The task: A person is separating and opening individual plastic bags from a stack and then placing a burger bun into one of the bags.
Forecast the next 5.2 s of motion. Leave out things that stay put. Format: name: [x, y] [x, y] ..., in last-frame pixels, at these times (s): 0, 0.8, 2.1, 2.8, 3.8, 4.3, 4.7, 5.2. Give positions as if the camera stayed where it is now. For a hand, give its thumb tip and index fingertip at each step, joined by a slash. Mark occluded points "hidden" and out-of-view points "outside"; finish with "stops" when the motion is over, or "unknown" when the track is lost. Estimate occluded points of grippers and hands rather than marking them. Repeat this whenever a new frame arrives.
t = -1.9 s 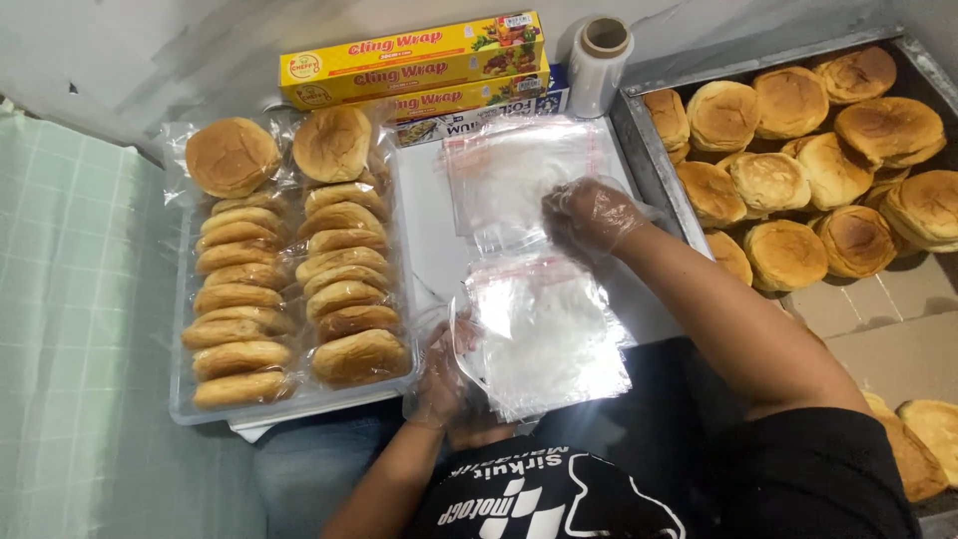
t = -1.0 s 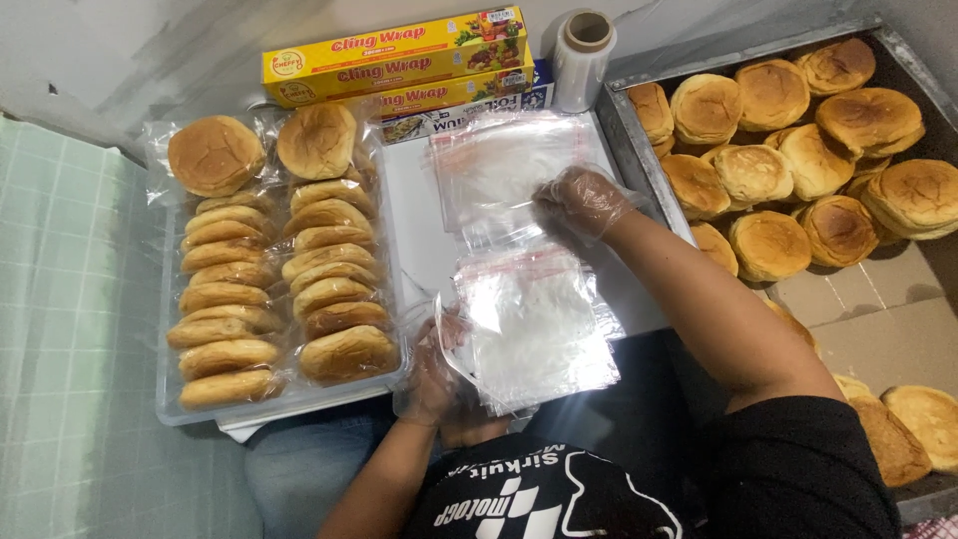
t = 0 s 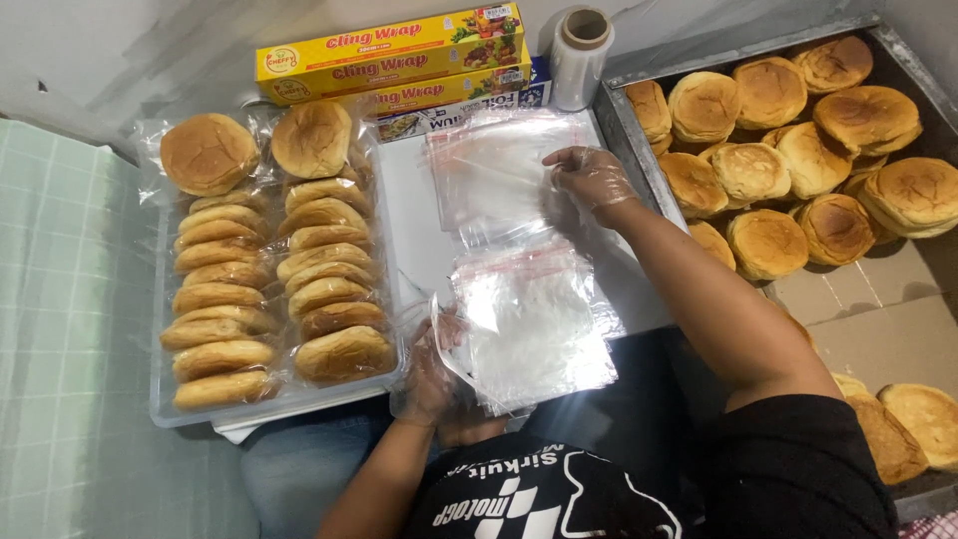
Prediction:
clear plastic bag with red strip: [507, 175] [507, 180] [540, 302] [528, 323] [537, 319] [546, 307] [545, 306] [536, 309]
left hand: [430, 357]/[434, 332] [411, 353]/[441, 344] [427, 337]/[448, 317] [414, 352]/[444, 344] [452, 335]/[472, 327] [508, 350]/[507, 341] [508, 354]/[510, 339] [524, 357]/[506, 306]
right hand: [551, 181]/[544, 166] [542, 208]/[530, 199] [585, 314]/[576, 315] [583, 392]/[569, 379] [596, 270]/[591, 247] [605, 245]/[606, 226] [591, 272]/[583, 220] [564, 325]/[547, 284]

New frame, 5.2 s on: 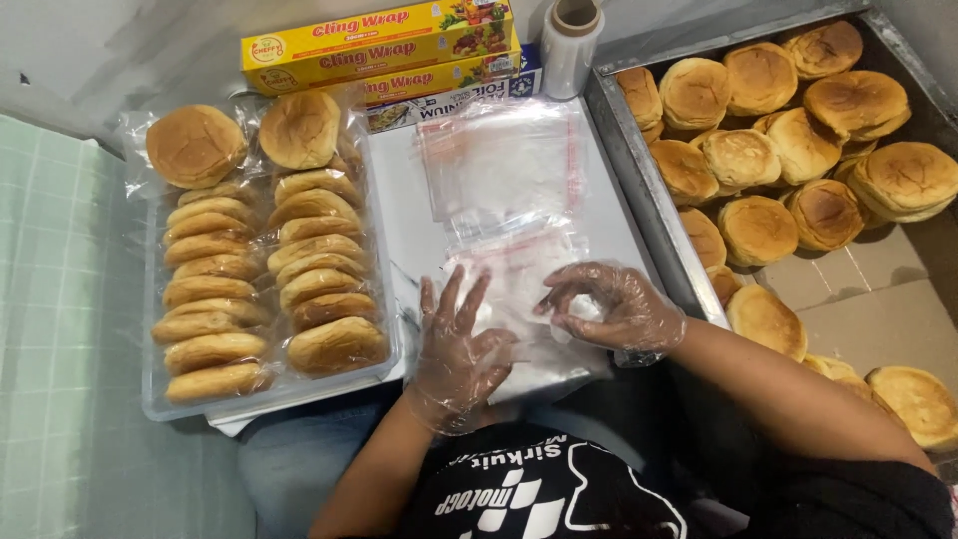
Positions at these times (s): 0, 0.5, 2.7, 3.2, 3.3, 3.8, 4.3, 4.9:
stack of clear plastic bags: [524, 314] [533, 312] [529, 323] [525, 316] [518, 317] [516, 313] [511, 299] [512, 299]
left hand: [513, 352]/[494, 301] [508, 352]/[494, 329] [443, 345]/[434, 299] [428, 319]/[436, 286] [434, 316]/[446, 280] [439, 320]/[440, 281] [447, 333]/[430, 272] [435, 349]/[461, 350]
right hand: [552, 320]/[535, 279] [657, 190]/[677, 169] [500, 240]/[476, 217] [580, 256]/[597, 233] [561, 271]/[578, 236] [549, 298]/[563, 240] [530, 423]/[546, 414] [569, 273]/[584, 239]

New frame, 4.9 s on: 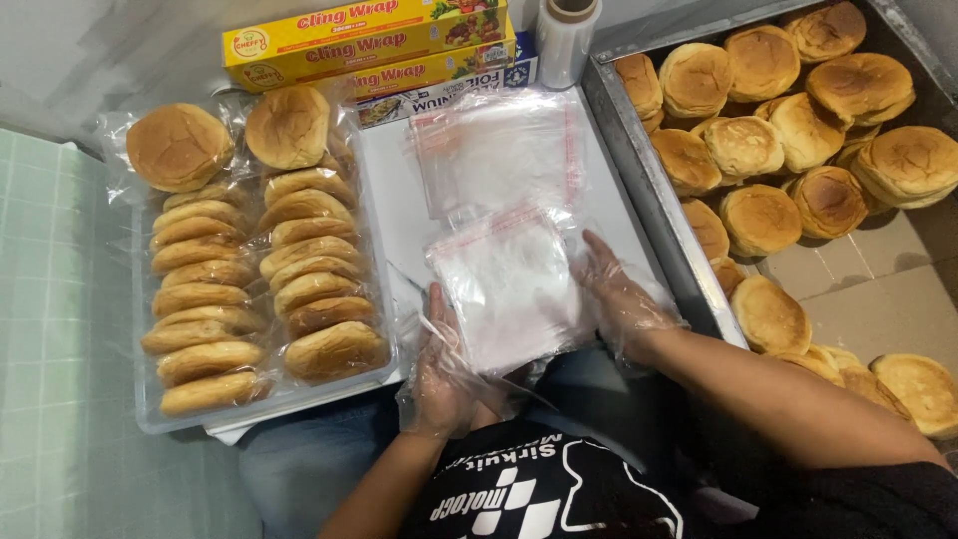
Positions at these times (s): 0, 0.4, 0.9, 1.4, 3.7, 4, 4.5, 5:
left hand: [432, 344]/[459, 345] [440, 346]/[463, 354] [456, 363]/[473, 376] [519, 411]/[546, 390] [447, 313]/[443, 278] [466, 300]/[479, 282] [473, 276]/[463, 241] [486, 291]/[454, 258]
right hand: [567, 262]/[581, 227] [564, 275]/[589, 242] [598, 278]/[598, 241] [498, 212]/[488, 211] [530, 169]/[529, 179] [524, 185]/[531, 188] [517, 196]/[520, 184] [521, 199]/[520, 184]

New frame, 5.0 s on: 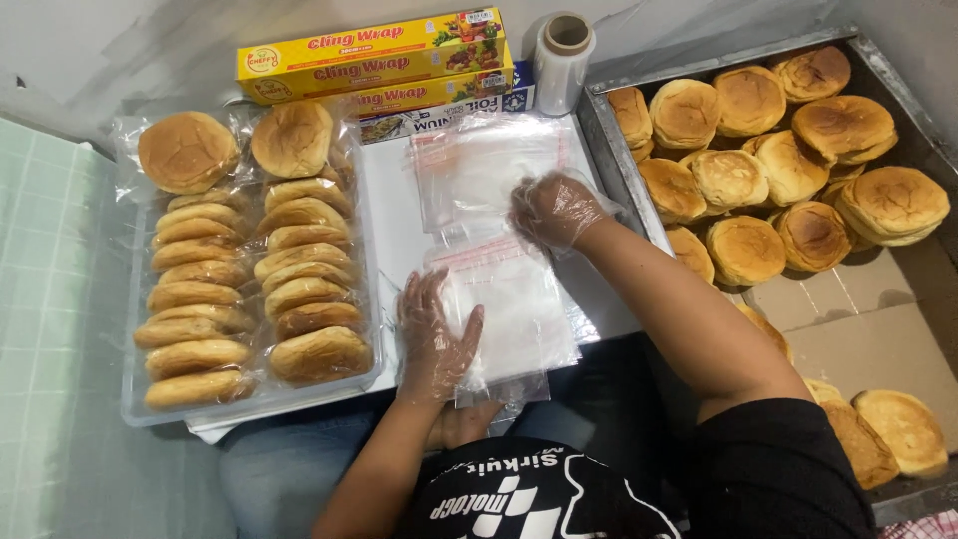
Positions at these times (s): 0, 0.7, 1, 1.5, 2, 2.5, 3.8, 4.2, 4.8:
clear plastic bag with red strip: [493, 175] [493, 175] [493, 175] [493, 175] [493, 175] [497, 176] [501, 299] [511, 303] [508, 305]
left hand: [480, 306]/[451, 272] [468, 283]/[436, 244] [479, 283]/[455, 243] [483, 306]/[450, 263] [490, 407]/[487, 363] [502, 385]/[498, 363] [389, 324]/[419, 261] [465, 310]/[445, 278] [458, 312]/[452, 290]
right hand: [520, 220]/[521, 206] [526, 222]/[525, 207] [528, 222]/[524, 204] [524, 223]/[521, 201] [519, 214]/[538, 217] [527, 220]/[522, 200] [556, 283]/[540, 288] [556, 285]/[564, 294] [552, 275]/[550, 285]

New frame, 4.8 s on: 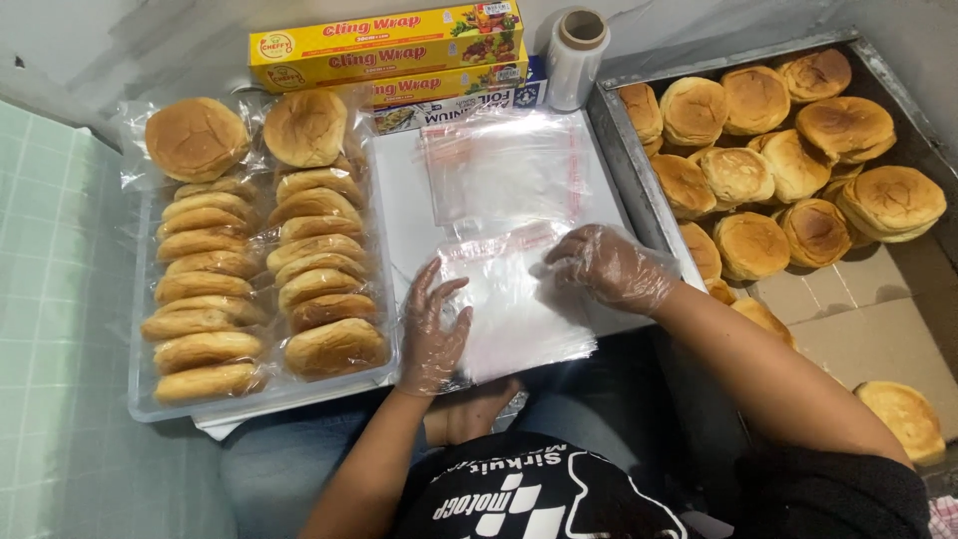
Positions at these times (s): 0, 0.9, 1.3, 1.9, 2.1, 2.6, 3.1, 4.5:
clear plastic bag with red strip: hidden [501, 172] [500, 171] [524, 151] [519, 185] [509, 302] [510, 297] [500, 294]
left hand: [467, 307]/[461, 285] [477, 312]/[478, 295] [479, 311]/[478, 293] [473, 304]/[476, 290] [443, 309]/[444, 272] [470, 335]/[469, 297] [458, 324]/[460, 291] [424, 316]/[420, 305]
right hand: [561, 270]/[560, 280] [526, 217]/[535, 202] [531, 218]/[537, 204] [563, 144]/[566, 163] [593, 186]/[568, 174] [591, 296]/[569, 278] [534, 288]/[538, 246] [551, 270]/[548, 233]

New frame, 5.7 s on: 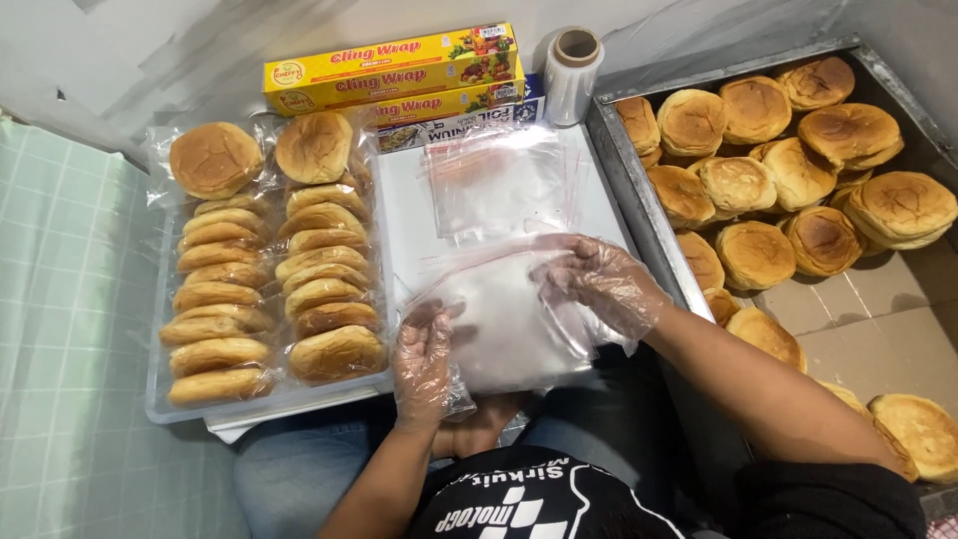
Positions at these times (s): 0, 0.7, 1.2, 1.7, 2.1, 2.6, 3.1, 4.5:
clear plastic bag with red strip: [506, 310] [524, 272] [555, 276] [564, 281] [547, 228] [559, 269] [582, 278] [566, 301]
left hand: [444, 317]/[441, 307] [519, 343]/[468, 299] [557, 286]/[550, 279] [526, 278]/[515, 239] [402, 267]/[369, 230] [540, 286]/[534, 242] [540, 298]/[533, 247] [553, 304]/[545, 255]
right hand: [549, 276]/[536, 239] [565, 291]/[582, 246] [558, 278]/[580, 254] [580, 249]/[589, 230] [643, 203]/[655, 192] [588, 259]/[606, 237] [614, 234]/[623, 225] [567, 263]/[584, 244]

